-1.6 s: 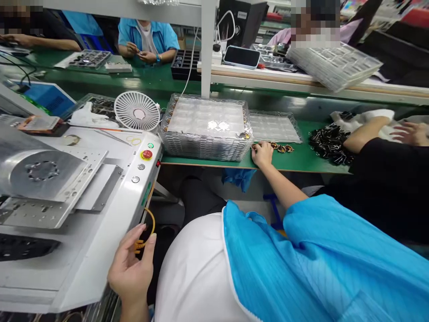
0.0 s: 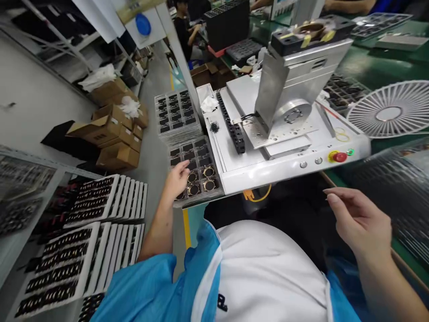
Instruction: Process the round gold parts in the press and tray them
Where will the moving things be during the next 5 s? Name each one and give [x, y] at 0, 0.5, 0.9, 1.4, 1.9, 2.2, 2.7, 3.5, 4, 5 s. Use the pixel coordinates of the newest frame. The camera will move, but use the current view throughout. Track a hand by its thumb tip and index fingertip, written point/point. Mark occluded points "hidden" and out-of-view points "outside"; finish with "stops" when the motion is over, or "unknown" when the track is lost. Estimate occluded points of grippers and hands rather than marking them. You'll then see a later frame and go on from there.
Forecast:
round gold ring part: [312, 29] [312, 29] [306, 27] outside [374, 145] [350, 164] [326, 167] [298, 198] [283, 201] [278, 214]
round gold ring part: [208, 172] [209, 173] [201, 169] [243, 68] [299, 15] [309, 25] hidden hidden hidden hidden
round gold ring part: outside outside outside outside outside outside outside outside outside [299, 186]
left hand: [191, 169]/[191, 160] [211, 177]/[213, 173] [202, 171]/[201, 176] [240, 77]/[240, 83] [310, 34]/[315, 34] [309, 73]/[316, 32] [270, 166]/[287, 141] [301, 206]/[299, 187] [288, 206]/[287, 192] [281, 226]/[284, 188]
right hand: [330, 195]/[326, 191] [337, 188]/[335, 186] [320, 36]/[322, 25] [352, 12]/outside [385, 156]/[378, 150] [349, 165]/[349, 157] [318, 171]/[337, 145] [325, 214]/[336, 190] outside [297, 185]/[290, 179]

